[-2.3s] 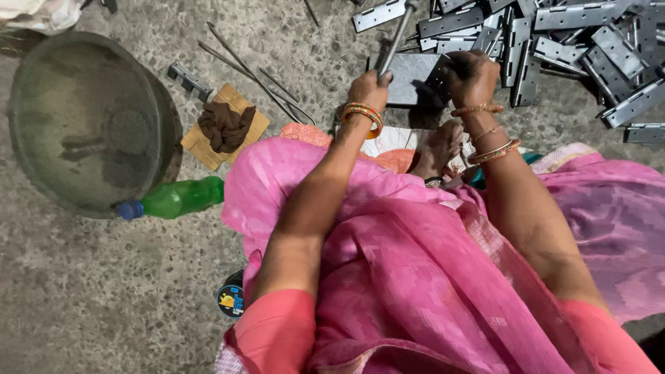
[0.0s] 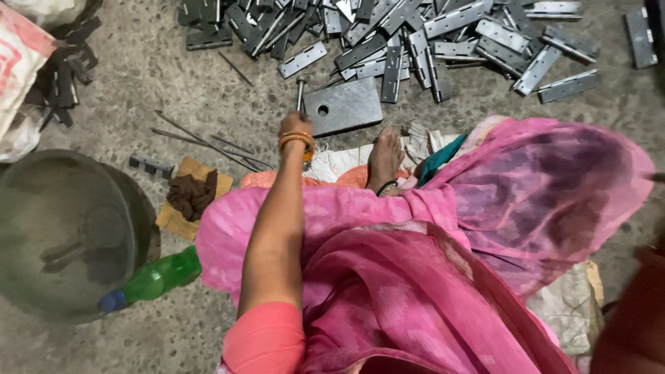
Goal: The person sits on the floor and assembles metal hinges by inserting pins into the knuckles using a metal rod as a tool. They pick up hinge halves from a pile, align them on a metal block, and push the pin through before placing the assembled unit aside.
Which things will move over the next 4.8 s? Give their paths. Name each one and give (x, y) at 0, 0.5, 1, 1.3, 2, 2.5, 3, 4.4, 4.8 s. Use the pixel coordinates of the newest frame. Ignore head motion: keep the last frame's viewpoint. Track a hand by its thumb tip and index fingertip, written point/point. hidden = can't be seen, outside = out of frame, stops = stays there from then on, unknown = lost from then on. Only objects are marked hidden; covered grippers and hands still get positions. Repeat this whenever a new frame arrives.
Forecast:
long metal bolt-headed rod: (300, 97) (294, 115) (294, 115) (294, 115) (294, 115) (294, 115) (294, 115) (292, 105) (310, 38)
steel hinge: (392, 73) (392, 73) (398, 44) (403, 53) (320, 72) (386, 74) (386, 66) (376, 82) (368, 89)
left hand: (313, 111)/(307, 111) (374, 102)/(368, 89) (393, 69)/(385, 54) (399, 63)/(396, 69) (312, 89)/(299, 83) (382, 102)/(373, 85) (379, 100)/(367, 73) (293, 124)/(282, 120) (312, 60)/(309, 64)

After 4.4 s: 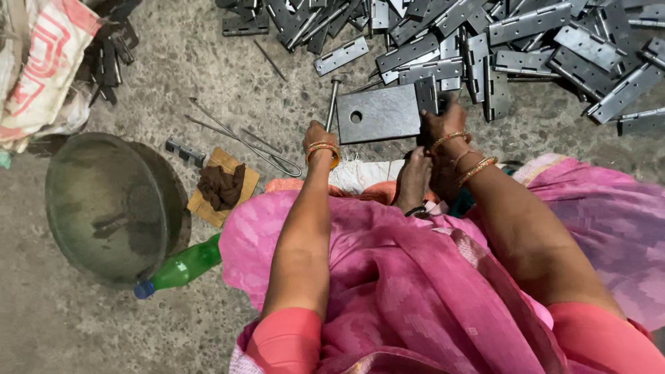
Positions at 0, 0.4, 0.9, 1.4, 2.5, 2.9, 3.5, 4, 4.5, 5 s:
long metal bolt-headed rod: (331, 107) (358, 42) (428, 45) (528, 29) (388, 74) (359, 95) (343, 105) (332, 62) (380, 92) (393, 70)
steel hinge: (427, 98) (414, 106) (426, 104) hidden (413, 110) (420, 106) (399, 99) (395, 95) (405, 94) (416, 67)
left hand: (330, 128)/(319, 123) (357, 68)/(353, 71) (417, 67)/(413, 51) (491, 66)/(494, 31) (373, 106)/(371, 84) (354, 116)/(347, 114) (344, 120)/(338, 118) (340, 89)/(325, 70) (384, 107)/(388, 89) (396, 91)/(394, 66)
right hand: (415, 103)/(438, 84) (413, 110)/(425, 91) (421, 104)/(438, 90) (416, 103)/(429, 95) (406, 119)/(428, 102) (412, 115)/(430, 99) (404, 92)/(405, 77) (397, 85)/(404, 71) (403, 80)/(412, 60) (412, 62)/(412, 54)

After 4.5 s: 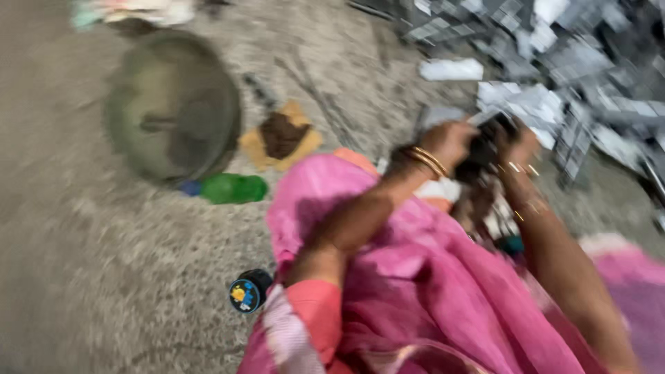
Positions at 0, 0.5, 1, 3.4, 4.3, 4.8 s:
long metal bolt-headed rod: (482, 118) (498, 107) hidden (416, 99) (426, 106) (426, 106)
steel hinge: (492, 133) (514, 114) hidden hidden hidden hidden
steel hinge: (532, 121) (532, 121) (532, 121) (532, 121) (542, 127) (526, 86)
left hand: (474, 134)/(487, 120) (489, 126)/(499, 104) (525, 99)/(539, 67) (433, 120)/(429, 114) (547, 123)/(563, 102) (534, 99)/(529, 88)
right hand: (497, 120)/(514, 107) (512, 109)/(514, 101) (529, 95)/(522, 85) unknown

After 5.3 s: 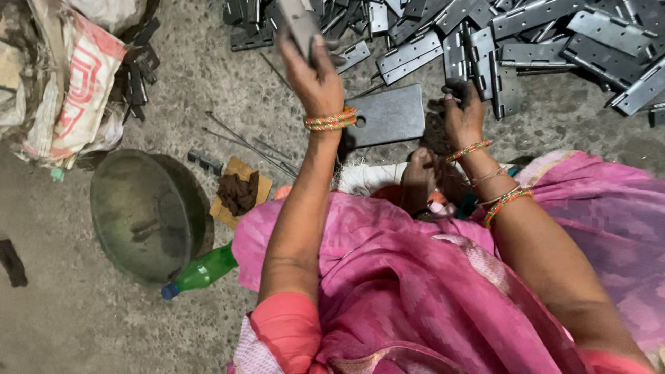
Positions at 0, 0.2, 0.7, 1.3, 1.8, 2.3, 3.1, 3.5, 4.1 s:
long metal bolt-headed rod: (324, 119) (324, 119) (324, 119) (324, 119) (324, 119) (320, 117) outside (395, 110) (360, 100)
steel hinge: (297, 25) (331, 86) (425, 103) (443, 92) (432, 101) (424, 102) (406, 102) (408, 111) (402, 109)
left hand: (319, 41)/(296, 22) (345, 90)/(327, 82) (423, 121)/(410, 112) (429, 119)/(422, 100) (408, 98)/(406, 87) (327, 134)/(324, 131) (129, 138)/(112, 117) (384, 134)/(383, 118) (352, 132)/(343, 112)
right hand: (445, 88)/(447, 72) (438, 93)/(438, 77) (421, 91)/(420, 94) (448, 85)/(445, 93) (448, 82)/(449, 78) (424, 93)/(437, 73) (413, 112)/(403, 93) (411, 113)/(403, 93) (407, 110)/(401, 90)

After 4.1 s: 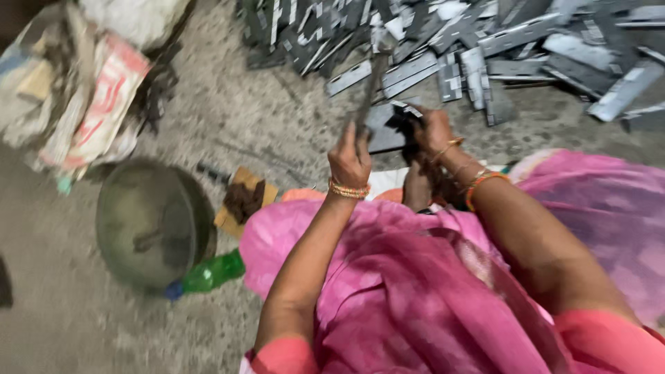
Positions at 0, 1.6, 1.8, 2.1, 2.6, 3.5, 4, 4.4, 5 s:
long metal bolt-headed rod: (369, 96) (305, 150) (304, 148) (305, 139) (332, 100) stops
steel hinge: (409, 71) (409, 71) (409, 71) (409, 71) (409, 71) (369, 93) (351, 96) (399, 112) (413, 113)
left hand: (359, 132)/(350, 114) (340, 128)/(339, 129) (349, 128)/(346, 129) (359, 129)/(352, 121) (395, 84)/(390, 60) (364, 90)/(368, 91) (354, 108)/(336, 98) (397, 135)/(389, 126) (396, 118)/(402, 124)

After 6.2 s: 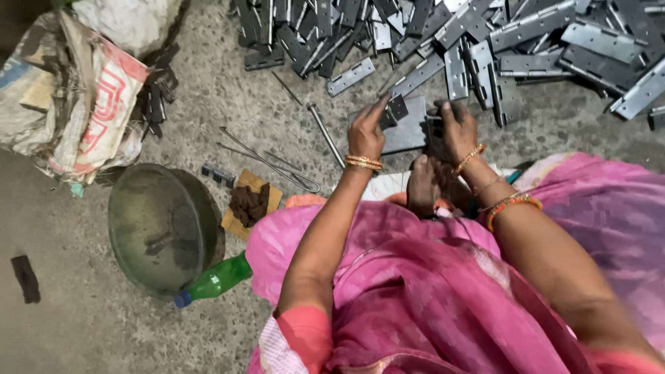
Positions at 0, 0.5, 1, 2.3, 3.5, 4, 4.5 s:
steel hinge: (392, 111) (385, 118) (368, 103) (406, 136) hidden hidden hidden
left hand: (371, 123)/(386, 93) (374, 134)/(384, 101) (347, 111)/(343, 81) (386, 125)/(393, 111) (373, 128)/(378, 128) (391, 116)/(386, 108) (445, 68)/(434, 43)
right hand: (443, 97)/(436, 98) (449, 98)/(440, 98) (453, 98)/(443, 97) (425, 120)/(435, 112) outside (470, 92)/(471, 82) (480, 83)/(485, 76)

